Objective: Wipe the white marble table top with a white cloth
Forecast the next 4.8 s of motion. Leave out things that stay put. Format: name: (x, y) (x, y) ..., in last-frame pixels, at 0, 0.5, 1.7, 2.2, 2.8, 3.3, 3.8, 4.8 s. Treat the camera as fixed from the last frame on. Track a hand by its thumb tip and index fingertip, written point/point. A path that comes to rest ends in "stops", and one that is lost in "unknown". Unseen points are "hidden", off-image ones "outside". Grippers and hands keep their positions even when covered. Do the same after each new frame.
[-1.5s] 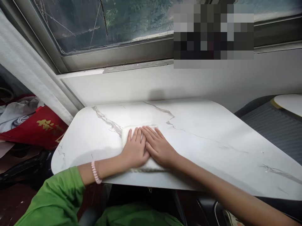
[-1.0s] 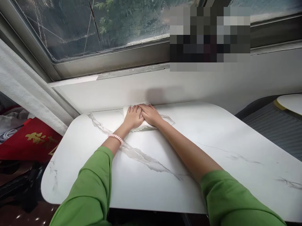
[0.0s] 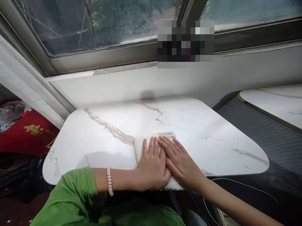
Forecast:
white folded cloth: (159, 160) (151, 128) (183, 151) (181, 146) (165, 108) (176, 121) (205, 152) (174, 106)
left hand: (171, 166)/(164, 143) (157, 126)/(154, 115) (195, 153)/(186, 134) (189, 149)/(184, 131) (168, 102)/(167, 97) (182, 118)/(179, 110) (225, 154)/(212, 135) (177, 101)/(175, 97)
right hand: (165, 157)/(158, 139) (155, 122)/(149, 115) (190, 146)/(179, 131) (185, 142)/(177, 128) (167, 100)/(162, 98) (179, 114)/(172, 109) (214, 146)/(202, 133) (176, 99)/(169, 97)

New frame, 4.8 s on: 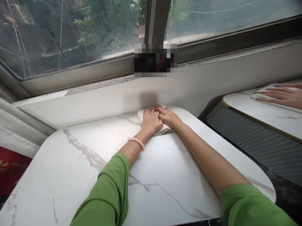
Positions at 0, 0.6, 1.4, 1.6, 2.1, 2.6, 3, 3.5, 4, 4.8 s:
white folded cloth: (157, 121) (216, 173) (191, 137) (182, 125) (172, 116) (187, 130) (214, 173) (188, 153) (154, 119) (166, 146)
left hand: (159, 117)/(157, 111) (235, 174)/(217, 149) (199, 134)/(194, 122) (187, 122)/(184, 113) (176, 111)/(175, 106) (193, 129)/(188, 118) (229, 179)/(218, 154) (196, 151)/(191, 136) (157, 115)/(156, 110) (173, 146)/(170, 132)
right hand: (158, 114)/(151, 112) (223, 163)/(206, 146) (196, 129)/(186, 122) (185, 118)/(176, 113) (176, 109)/(169, 106) (189, 124)/(181, 118) (224, 168)/(207, 151) (193, 146)/(182, 135) (157, 113)/(151, 111) (171, 141)/(164, 129)

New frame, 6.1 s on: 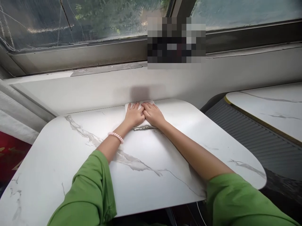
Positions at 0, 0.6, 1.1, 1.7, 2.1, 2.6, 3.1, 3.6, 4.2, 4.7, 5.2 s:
white folded cloth: (141, 116) (143, 122) (154, 172) (136, 152) (122, 119) (121, 122) (122, 181) (108, 159) (102, 121) (101, 137) (93, 187)
left hand: (143, 112)/(144, 106) (145, 121)/(145, 112) (159, 172)/(156, 152) (135, 145)/(138, 134) (120, 115)/(123, 109) (120, 118)/(122, 111) (120, 174)/(124, 157) (108, 154)/(111, 141) (99, 117)/(103, 112) (98, 133)/(103, 125) (91, 183)/(100, 165)
right hand: (145, 110)/(141, 105) (146, 117)/(143, 111) (157, 165)/(148, 151) (138, 144)/(132, 132) (123, 115)/(120, 108) (123, 117)/(120, 110) (122, 173)/(114, 153) (111, 151)/(105, 139) (102, 117)/(99, 111) (101, 132)/(99, 123) (94, 183)/(91, 162)

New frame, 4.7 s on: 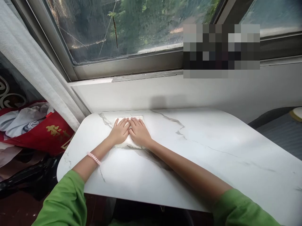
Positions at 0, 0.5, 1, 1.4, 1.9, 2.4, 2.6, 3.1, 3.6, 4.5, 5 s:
white folded cloth: (129, 132) (124, 171) (114, 142) (110, 121) (110, 128) (94, 172) (93, 174) (85, 150) (95, 122) (88, 145) (77, 174)
left hand: (128, 129)/(131, 123) (123, 166)/(131, 154) (113, 139)/(117, 132) (109, 118)/(113, 114) (108, 125)/(113, 120) (91, 166)/(100, 154) (89, 167)/(99, 155) (85, 145)/(91, 136) (95, 119)/(99, 115) (87, 142)/(93, 133) (71, 172)/(78, 158)
right hand: (131, 128)/(128, 121) (126, 167)/(122, 150) (115, 138)/(113, 130) (111, 117)/(109, 113) (110, 124)/(109, 118) (90, 173)/(92, 151) (87, 174)/(90, 152) (82, 147)/(84, 135) (94, 119)/(94, 114) (86, 144)/(86, 133) (69, 181)/(70, 159)

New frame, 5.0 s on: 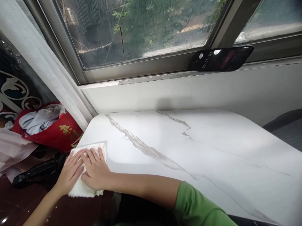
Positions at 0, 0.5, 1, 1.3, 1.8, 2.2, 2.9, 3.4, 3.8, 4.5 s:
white folded cloth: (88, 169) (101, 138) (115, 121) (118, 126) (124, 157) (130, 153) (136, 121) (144, 145) (161, 173) (160, 122)
left hand: (82, 167)/(88, 154) (100, 135)/(104, 129) (115, 118)/(118, 114) (117, 124)/(119, 120) (122, 154)/(126, 142) (128, 150)/(132, 139) (135, 119)/(137, 114) (146, 142)/(148, 134) (169, 172)/(165, 153) (162, 119)/(162, 112)
right hand: (81, 174)/(82, 155) (100, 135)/(101, 125) (116, 118)/(115, 112) (118, 124)/(116, 118) (124, 155)/(120, 142) (131, 149)/(126, 138) (138, 118)/(134, 113) (148, 142)/(143, 133) (170, 167)/(155, 150) (163, 116)/(157, 111)

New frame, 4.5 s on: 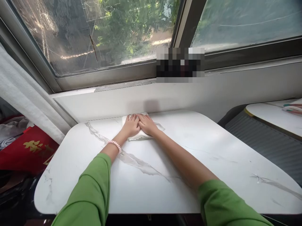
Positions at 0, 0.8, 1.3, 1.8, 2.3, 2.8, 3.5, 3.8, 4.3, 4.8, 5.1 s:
white folded cloth: (138, 127) (151, 161) (165, 185) (154, 126) (159, 135) (186, 187) (165, 129) (164, 125) (191, 173) (195, 167) (184, 132)
left hand: (140, 125)/(139, 117) (157, 160)/(155, 142) (178, 188)/(173, 159) (157, 122)/(155, 115) (164, 133)/(160, 123) (201, 190)/(188, 162) (170, 126)/(167, 118) (168, 122)/(165, 116) (205, 176)/(191, 152) (209, 167)/(197, 147) (189, 129)/(187, 120)
right hand: (140, 121)/(135, 116) (155, 154)/(147, 140) (171, 177)/(161, 154) (155, 120)/(151, 115) (162, 129)/(155, 124) (192, 178)/(178, 159) (168, 123)/(160, 119) (167, 120)/(159, 116) (198, 166)/(182, 149) (202, 158)/(186, 145) (187, 125)/(179, 119)

